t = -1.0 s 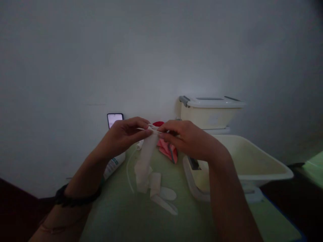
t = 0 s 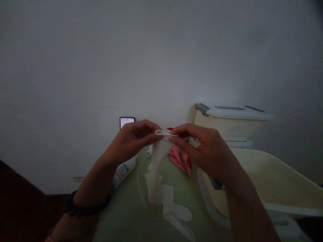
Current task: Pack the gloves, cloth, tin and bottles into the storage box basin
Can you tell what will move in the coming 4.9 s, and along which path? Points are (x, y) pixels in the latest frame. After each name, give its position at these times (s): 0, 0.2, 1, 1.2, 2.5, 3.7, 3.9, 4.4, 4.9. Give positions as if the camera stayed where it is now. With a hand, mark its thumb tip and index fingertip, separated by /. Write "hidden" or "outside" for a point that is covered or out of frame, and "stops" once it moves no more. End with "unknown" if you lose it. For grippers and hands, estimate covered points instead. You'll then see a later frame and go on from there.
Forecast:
white latex glove: (157, 163) (159, 161) (156, 164) (157, 161) (162, 162) (166, 162) (164, 167) (162, 171) (162, 169)
left hand: (161, 137)/(161, 135) (162, 134)/(161, 131) (165, 133)/(163, 129) (159, 129)/(156, 127) (156, 128)/(153, 126) (157, 124)/(155, 125) (157, 129)/(158, 128) (155, 130)/(156, 131) (156, 148)/(159, 140)
right hand: (173, 139)/(170, 136) (177, 131)/(177, 120) (166, 131)/(168, 130) (173, 126)/(172, 130) (170, 128)/(168, 129) (177, 124)/(171, 125) (178, 131)/(171, 130) (168, 140)/(171, 137) (170, 132)/(168, 136)

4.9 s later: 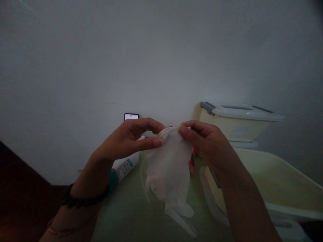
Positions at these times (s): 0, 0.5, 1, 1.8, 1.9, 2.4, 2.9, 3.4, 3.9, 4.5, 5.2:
white latex glove: (170, 165) (174, 168) (169, 167) (168, 169) (170, 166) (167, 165) (166, 164) (166, 167) (162, 166) (162, 165) (158, 166)
left hand: (164, 144)/(167, 136) (160, 133)/(166, 131) (162, 132)/(172, 129) (160, 129)/(163, 128) (161, 129)/(164, 128) (165, 127)/(169, 125) (165, 127)/(170, 126) (167, 137)/(170, 131) (162, 134)/(164, 133) (161, 143)/(159, 139) (160, 138)/(159, 134)
right hand: (179, 129)/(176, 133) (179, 137)/(176, 134) (171, 136)/(172, 133) (176, 133)/(181, 134) (175, 133)/(183, 132) (176, 134)/(174, 127) (175, 135)/(180, 133) (173, 136)/(179, 132) (172, 135)/(177, 128) (173, 135)/(176, 127) (166, 145)/(167, 135)

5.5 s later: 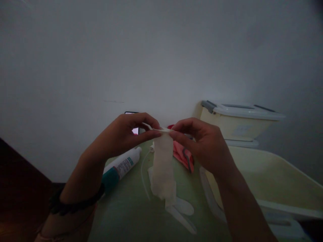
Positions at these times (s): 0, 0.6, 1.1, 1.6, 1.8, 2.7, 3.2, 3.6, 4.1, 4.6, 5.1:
white latex glove: (163, 165) (167, 164) (164, 154) (176, 164) (175, 167) (161, 166) (158, 162) (156, 159) (163, 162) (170, 158) (178, 153)
left hand: (161, 136)/(161, 134) (169, 135)/(169, 117) (176, 151)/(180, 153) (176, 135)/(171, 128) (178, 133)/(175, 131) (167, 127)/(170, 131) (167, 129)/(169, 126) (165, 129)/(166, 123) (172, 133)/(168, 125) (174, 137)/(173, 129) (179, 156)/(175, 158)
right hand: (171, 134)/(172, 132) (175, 132)/(182, 127) (186, 123)/(196, 117) (184, 126)/(191, 116) (181, 128)/(187, 117) (178, 130)/(175, 126) (175, 134)/(175, 132) (176, 137)/(177, 134) (175, 132)/(178, 127) (185, 124)/(192, 119) (203, 114)/(213, 111)

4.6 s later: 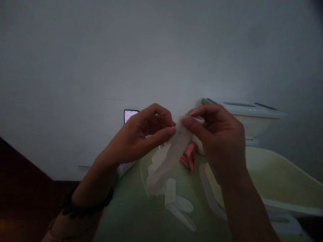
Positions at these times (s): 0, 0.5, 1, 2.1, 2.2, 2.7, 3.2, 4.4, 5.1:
white latex glove: (169, 155) (177, 151) (188, 148) (193, 146) (193, 144) (190, 141) (193, 139) (162, 163) (164, 163)
left hand: (173, 134)/(173, 126) (178, 154)/(174, 155) (171, 163)/(173, 163) (169, 160)/(169, 162) (168, 157)/(168, 160) (161, 157)/(161, 160) (160, 160)/(156, 152) (167, 140)/(164, 135) (176, 139)/(174, 133)
right hand: (185, 121)/(192, 116) (203, 111)/(213, 107) (226, 101)/(238, 100) (240, 99)/(256, 97) (241, 99)/(256, 97) (237, 100)/(251, 98) (230, 100)/(241, 100) (174, 135)/(176, 123) (175, 134)/(174, 131)

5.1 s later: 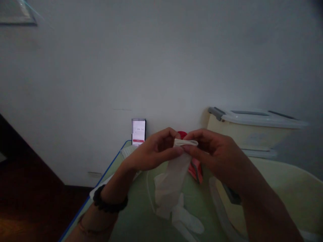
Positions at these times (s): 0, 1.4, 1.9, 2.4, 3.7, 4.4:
white latex glove: (172, 178) (213, 155) (189, 166) (177, 156) (154, 140) (158, 145)
left hand: (184, 153)/(182, 146) (174, 197)/(190, 183) (196, 180)/(200, 164) unknown
right hand: (183, 147)/(182, 144) (266, 119)/(271, 113) (205, 142)/(204, 135) (202, 143)/(201, 137) (170, 168)/(162, 172) (176, 166)/(170, 166)

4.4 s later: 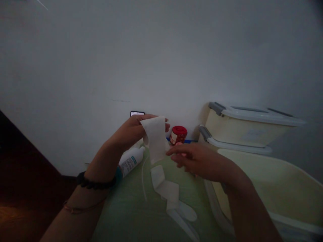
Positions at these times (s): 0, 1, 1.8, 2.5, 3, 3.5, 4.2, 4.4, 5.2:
white latex glove: (155, 134) (156, 150) (157, 157) (171, 172) (168, 184) (175, 183) (173, 182) (175, 185) (176, 184)
left hand: (162, 126)/(167, 123) (158, 139)/(167, 136) (162, 135)/(162, 137) (165, 160)/(168, 162) (165, 163)/(169, 169) (169, 175)/(175, 166) (169, 176)/(169, 165) (171, 182)/(172, 166) (173, 182)/(173, 169)
right hand: (172, 156)/(166, 156) (156, 148)/(153, 143) (156, 154)/(158, 161) (174, 176)/(171, 184) (171, 186)/(169, 179) (178, 173)/(173, 177) (174, 178)/(170, 172) (173, 178)/(171, 170) (174, 177)/(173, 168)

